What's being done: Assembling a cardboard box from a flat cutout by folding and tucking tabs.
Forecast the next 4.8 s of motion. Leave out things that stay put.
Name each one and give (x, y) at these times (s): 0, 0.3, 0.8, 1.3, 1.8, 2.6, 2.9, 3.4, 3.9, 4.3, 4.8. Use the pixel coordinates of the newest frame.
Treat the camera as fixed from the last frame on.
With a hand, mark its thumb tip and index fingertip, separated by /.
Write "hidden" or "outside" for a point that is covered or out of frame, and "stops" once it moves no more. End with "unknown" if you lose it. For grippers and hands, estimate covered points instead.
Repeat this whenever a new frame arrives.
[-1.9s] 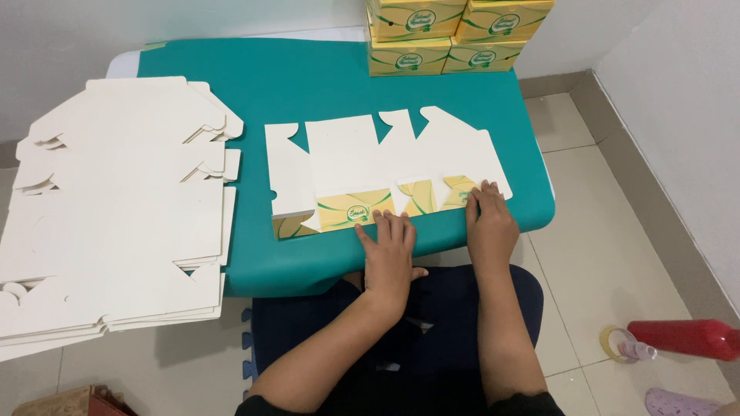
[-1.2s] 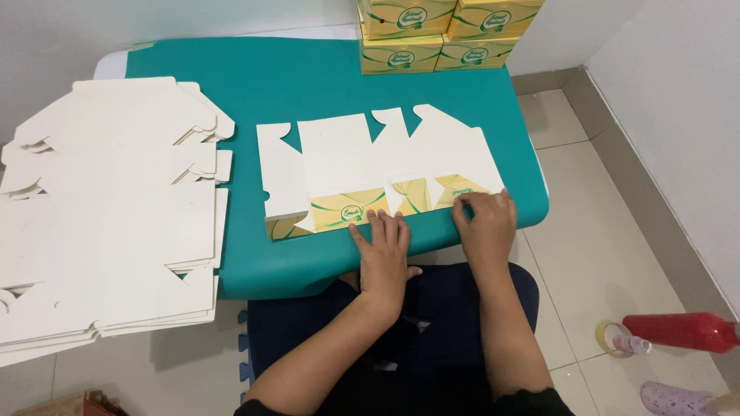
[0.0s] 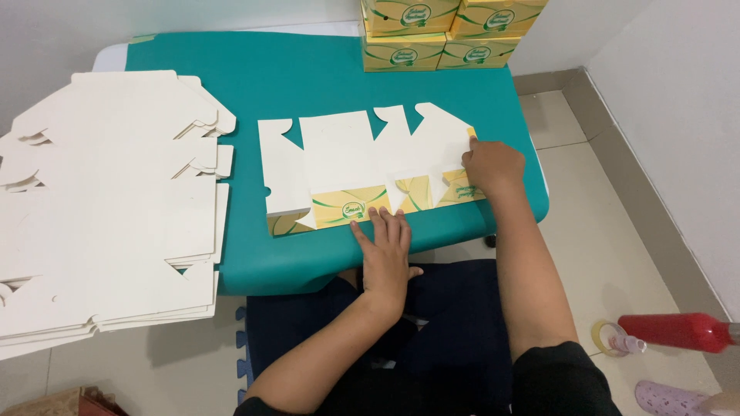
yellow and white cardboard snack box: (373, 166) (372, 166) (365, 181) (400, 225) (394, 186) (391, 177) stops
left hand: (421, 272)/(395, 216) (416, 258)/(385, 212) (442, 258)/(465, 240) (355, 317)/(375, 304) (317, 220)/(281, 193) (299, 234)/(277, 202) (301, 233)/(281, 202) (319, 262)/(302, 227) (332, 251)/(304, 230) (322, 261)/(324, 221) (328, 268)/(322, 222)
right hand: (473, 153)/(475, 143) (486, 182)/(491, 183) (446, 190)/(438, 175) (412, 215)/(405, 199) (388, 208)/(416, 189) (332, 217)/(340, 171) (333, 232)/(327, 205) (330, 244)/(312, 215) (343, 253)/(343, 218) (357, 260)/(353, 221) (339, 275)/(348, 229)

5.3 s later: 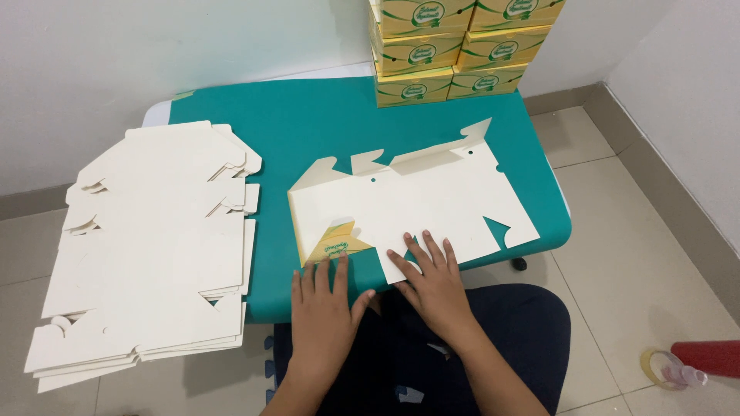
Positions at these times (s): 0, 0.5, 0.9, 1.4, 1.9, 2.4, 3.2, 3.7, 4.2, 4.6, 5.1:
yellow and white cardboard snack box: (406, 206) (405, 206) (385, 217) (385, 216) (382, 215) stops
left hand: (373, 290)/(340, 257) (373, 291)/(363, 249) (381, 294)/(345, 252) (379, 291)/(354, 252) (369, 290)/(357, 253) (401, 302)/(378, 242) (403, 307)/(391, 242) (401, 304)/(390, 242) (401, 304)/(393, 240) (402, 307)/(391, 236) (393, 322)/(385, 239)
right hand: (396, 285)/(390, 250) (406, 279)/(390, 258) (377, 255)/(384, 229) (373, 267)/(373, 244) (365, 282)/(361, 249) (416, 293)/(405, 244) (432, 231)/(436, 226) (411, 253)/(407, 243) (445, 234)/(451, 233) (449, 245)/(451, 234) (447, 272)/(452, 236)

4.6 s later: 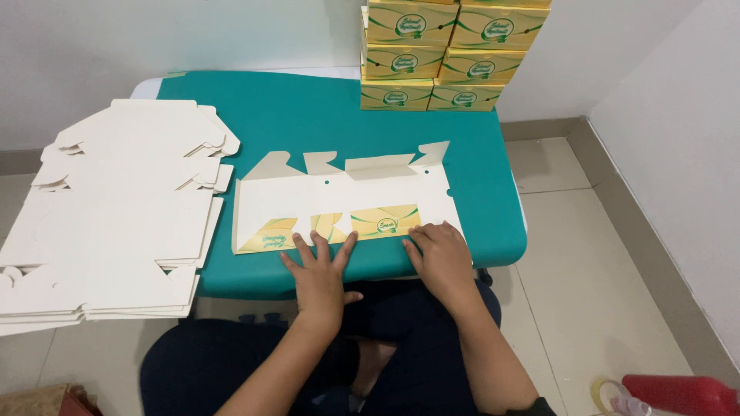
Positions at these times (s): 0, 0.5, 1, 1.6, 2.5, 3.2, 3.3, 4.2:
yellow and white cardboard snack box: (347, 202) (345, 204) (343, 201) (341, 205) (350, 176) (353, 172) (352, 171) (344, 135)
left hand: (357, 299)/(354, 229) (346, 312)/(349, 232) (365, 301)/(351, 230) (392, 297)/(378, 246) (434, 258)/(423, 214) (437, 249)/(425, 211) (419, 235)/(420, 208) (385, 168)/(389, 151)
right hand: (405, 242)/(410, 233) (400, 268)/(410, 236) (416, 278)/(410, 233) (447, 267)/(424, 229) (441, 195)/(448, 178) (462, 212)/(478, 183) (454, 214)/(462, 188) (415, 163)/(407, 150)

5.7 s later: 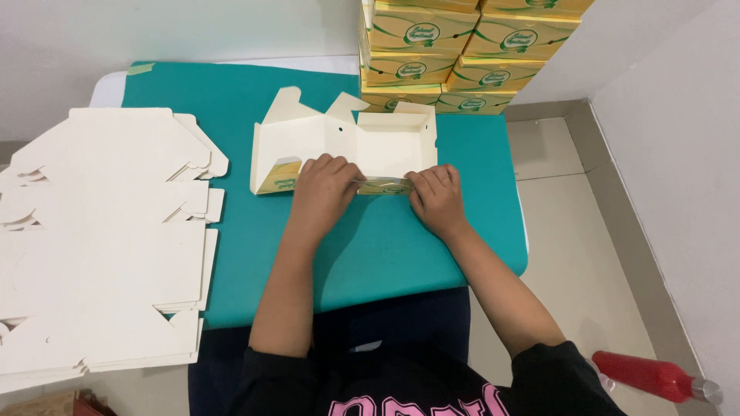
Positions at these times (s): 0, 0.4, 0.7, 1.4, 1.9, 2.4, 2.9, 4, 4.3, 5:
yellow and white cardboard snack box: (347, 146) (354, 135) (358, 133) (362, 141) (405, 178) (418, 151) (408, 136) stops
left hand: (358, 186)/(357, 180) (383, 175)/(390, 170) (391, 180)/(413, 152) (390, 202)/(396, 195) (350, 200)/(349, 207) (378, 210)/(378, 175) (375, 195)/(377, 185) (378, 192)/(379, 185) (371, 191)/(364, 189) (371, 192)/(374, 176)
right hand: (414, 180)/(404, 171) (413, 180)/(406, 173) (412, 182)/(405, 177) (456, 180)/(443, 175) (438, 215)/(421, 203) (403, 195)/(393, 191) (400, 186)/(402, 177) (399, 187)/(387, 177) stops

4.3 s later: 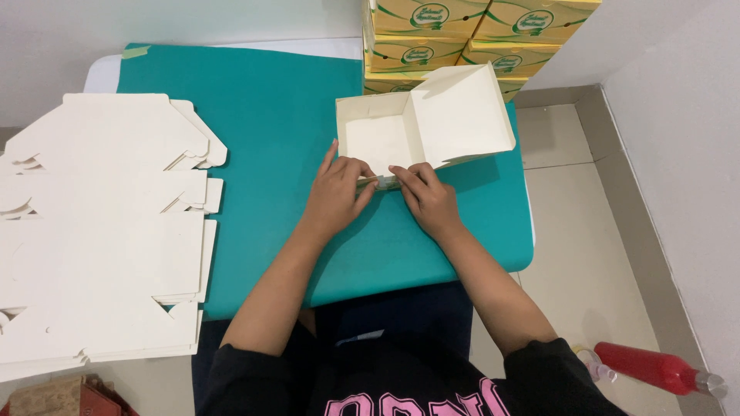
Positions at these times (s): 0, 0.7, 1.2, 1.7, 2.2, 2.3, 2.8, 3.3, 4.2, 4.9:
yellow and white cardboard snack box: (417, 127) (416, 126) (417, 126) (396, 144) (372, 150) (372, 143) (361, 136) (376, 140) (373, 152) (373, 154)
left hand: (374, 181)/(366, 179) (373, 182)/(377, 165) (384, 190)/(391, 148) (287, 128)/(285, 104) (323, 142)/(319, 118) (318, 138)/(314, 115) (311, 131)/(301, 112) (327, 147)/(323, 111) (322, 143)/(319, 121) (325, 146)/(319, 119)
right hand: (402, 178)/(390, 168) (401, 177)/(391, 171) (400, 178)/(392, 173) (404, 188)/(408, 195) (410, 165)/(413, 164) (415, 154)/(417, 151) (434, 112)/(413, 106) (433, 121)/(415, 123) (413, 137)/(416, 127) (419, 147)/(415, 115)

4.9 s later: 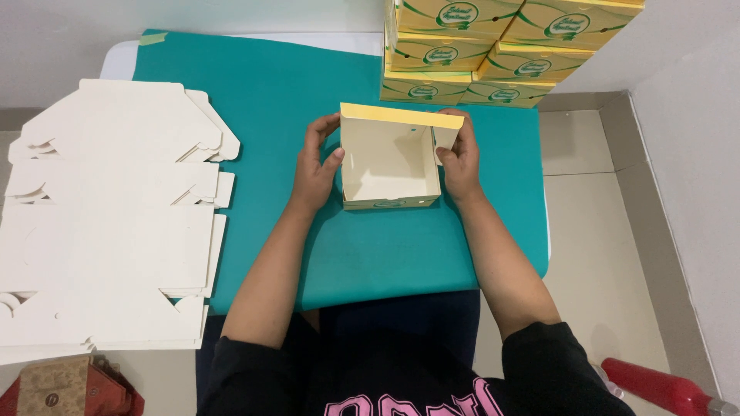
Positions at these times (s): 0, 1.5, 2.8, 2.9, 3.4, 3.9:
yellow and white cardboard snack box: (392, 156) (391, 161) (378, 142) stops
left hand: (343, 146)/(339, 117) (340, 165)/(337, 111) (348, 166)/(345, 126) (349, 166)/(346, 125) (348, 166)/(346, 128) (334, 151)/(328, 106)
right hand: (439, 150)/(437, 117) (428, 147)/(434, 121) (402, 178)/(404, 117) (398, 186)/(403, 118) (400, 172)/(399, 122) (409, 152)/(416, 105)

